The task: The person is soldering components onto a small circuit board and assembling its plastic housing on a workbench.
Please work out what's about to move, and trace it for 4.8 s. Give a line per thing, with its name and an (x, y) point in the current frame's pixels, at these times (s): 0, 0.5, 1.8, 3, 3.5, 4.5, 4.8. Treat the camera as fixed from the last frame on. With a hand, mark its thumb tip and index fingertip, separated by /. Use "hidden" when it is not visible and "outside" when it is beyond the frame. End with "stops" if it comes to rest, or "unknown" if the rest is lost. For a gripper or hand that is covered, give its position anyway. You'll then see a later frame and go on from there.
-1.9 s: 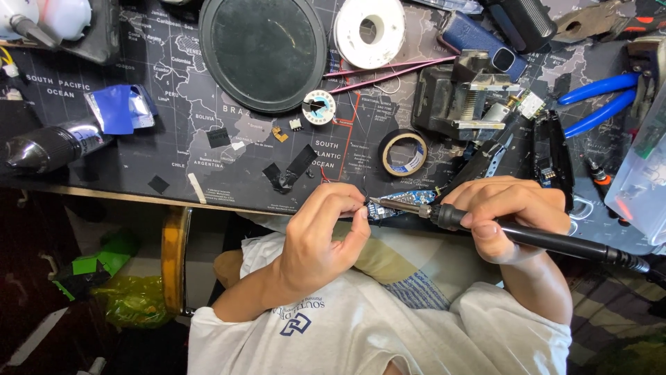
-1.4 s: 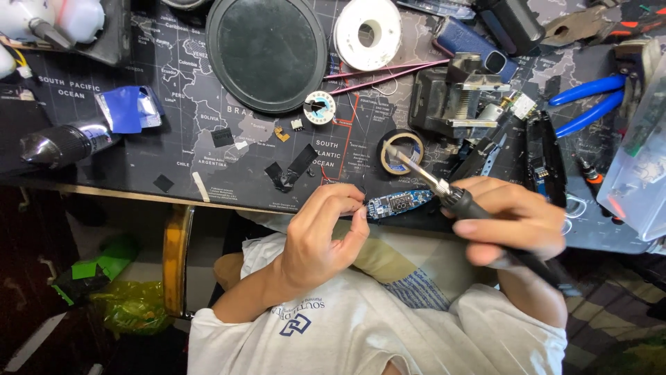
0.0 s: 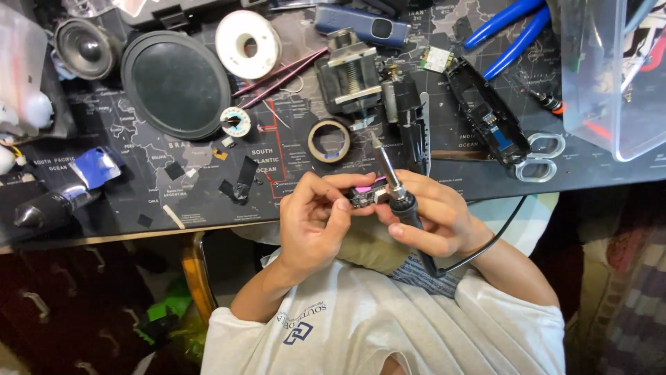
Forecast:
black soldering iron: (406, 211) (460, 215) stops
small blue circuit board with pink battery: (373, 195) (378, 186) (381, 179) stops
left hand: (346, 196)/(341, 206) (343, 191)/(334, 197) (338, 186)/(324, 196) (344, 192)/(333, 200) stops
right hand: (383, 204)/(391, 230) (440, 241)/(446, 234) (453, 222)/(455, 218) (452, 221)/(454, 219) (453, 223)/(453, 219) (453, 220)/(453, 212) (451, 219)/(452, 213)

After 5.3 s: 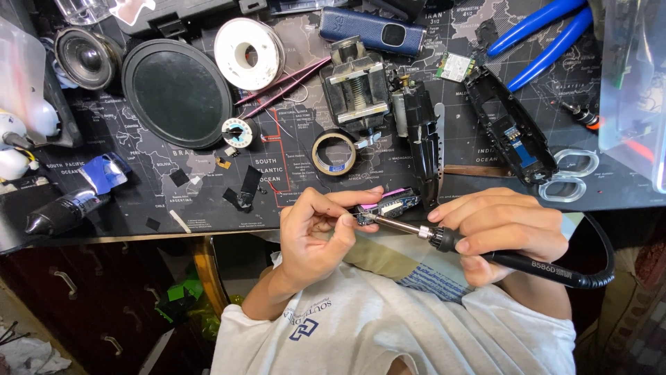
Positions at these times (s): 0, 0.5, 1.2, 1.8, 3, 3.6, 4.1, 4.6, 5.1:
black soldering iron: (470, 247) (469, 246) (468, 245) (466, 246) (469, 245) (492, 238) stops
right hand: (461, 254)/(461, 248) (461, 253)/(460, 246) (460, 252)/(457, 247) (459, 253)/(455, 247) (462, 251)/(458, 245) (503, 242)/(496, 241) (499, 243)/(494, 241) stops

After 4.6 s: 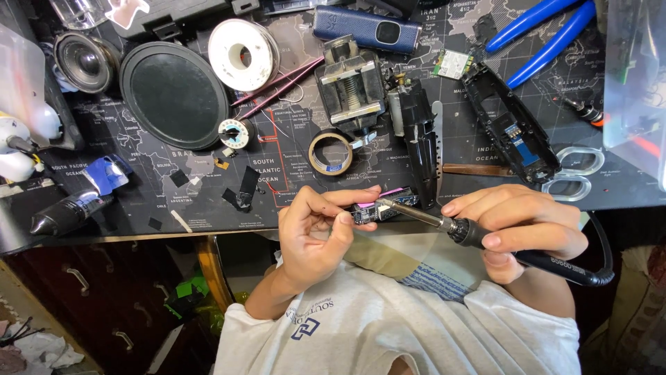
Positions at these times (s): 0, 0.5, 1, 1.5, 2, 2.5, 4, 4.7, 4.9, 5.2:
black soldering iron: (489, 240) (489, 240) (489, 240) (491, 241) (492, 240) (492, 241) (419, 234) (447, 287) (430, 276) (450, 289)
small blue circuit board with pink battery: (383, 206) (383, 206) (383, 206) (383, 206) (381, 206) (388, 212) (373, 211) (371, 249) (364, 237) (342, 240)
left hand: (346, 212)/(332, 218) (345, 213)/(332, 219) (346, 215)/(333, 213) (344, 210)/(332, 209) (345, 218)/(334, 197) (360, 228)/(337, 179) (366, 223)/(324, 194) (348, 277)/(343, 226) (365, 254)/(362, 202) (355, 246)/(351, 197)
right hand: (497, 245)/(492, 243) (498, 247)/(492, 243) (498, 246)/(493, 244) (498, 247)/(493, 244) (495, 249)/(494, 243) (498, 256)/(489, 243) (397, 275)/(394, 244) (378, 254)/(393, 310) (367, 252)/(383, 298) (372, 288)/(412, 321)

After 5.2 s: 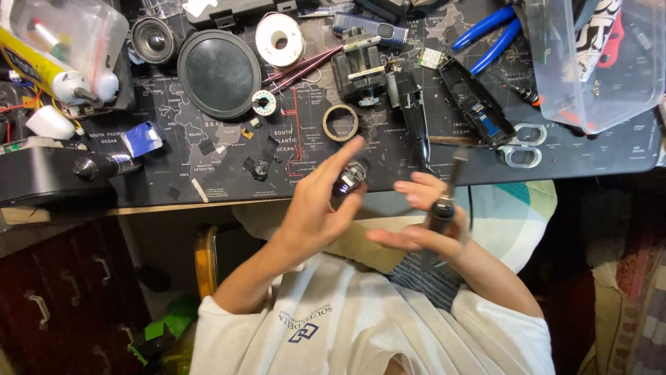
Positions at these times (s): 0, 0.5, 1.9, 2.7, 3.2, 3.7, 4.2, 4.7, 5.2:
black soldering iron: (441, 214) (458, 196) (433, 196) (432, 194) (432, 193) (431, 191) (444, 193) (409, 179) (417, 175)
small blue circuit board with pink battery: (350, 179) (349, 161) (352, 156) (353, 156) (353, 158) (353, 157) (353, 153) (352, 154) (340, 163)
left hand: (359, 189)/(358, 135) (345, 169)/(344, 146) (358, 164)/(343, 153) (358, 166)/(343, 155) (357, 167)/(344, 156) (357, 166)/(345, 157) (355, 163)/(346, 152) (353, 162)/(348, 151) (345, 161)/(348, 148)
right hand: (374, 234)/(412, 235) (448, 214)/(451, 197) (427, 211)/(434, 193) (427, 208)/(435, 193) (428, 204)/(435, 193) (429, 202)/(434, 190) (443, 207)/(449, 195) (377, 186)/(383, 185) (377, 185)/(384, 179)

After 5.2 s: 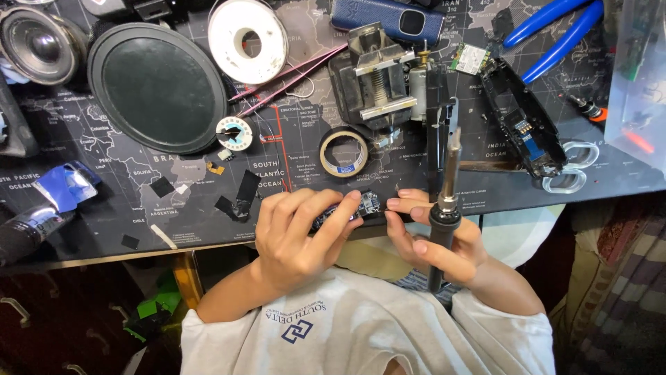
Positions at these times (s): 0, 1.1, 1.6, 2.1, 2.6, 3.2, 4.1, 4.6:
black soldering iron: (443, 224) (412, 220) (411, 226) (470, 261) (473, 250) (455, 252) stops
small blue circuit board with pink battery: (347, 210) (346, 200) (341, 196) (342, 192) (347, 194) stops
left hand: (356, 215)/(359, 197) (347, 222)/(332, 221) (361, 237)/(351, 234) (358, 237)/(351, 231) (364, 238)/(351, 234) (363, 238)/(349, 235) stops
right hand: (389, 222)/(405, 237) (364, 223)/(392, 241) (367, 221)/(386, 246) (472, 283)/(478, 265) (494, 263)/(491, 244) (468, 267)/(470, 247) stops

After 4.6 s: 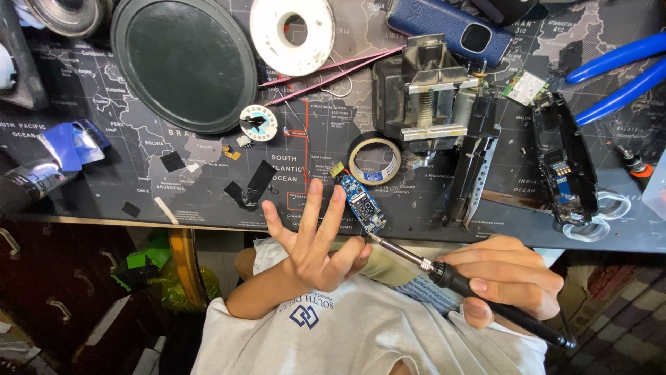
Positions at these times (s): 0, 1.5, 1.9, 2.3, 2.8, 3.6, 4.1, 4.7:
black soldering iron: (465, 286) (475, 308) (475, 309) (478, 310) (459, 323) (445, 333) (467, 347) (458, 284)
left hand: (371, 253)/(353, 244) (365, 259)/(352, 249) (366, 260)/(354, 247) (363, 260)/(354, 249) (365, 258)/(353, 249) (365, 258)/(353, 250) (359, 268)/(350, 255) (346, 310)/(347, 280)
right hand: (471, 305)/(479, 283) (464, 318)/(478, 304) (465, 320)/(479, 304) (470, 323)/(483, 308) (455, 340)/(461, 318) (439, 344)/(454, 330) (461, 370)/(475, 346) (403, 285)/(419, 319)

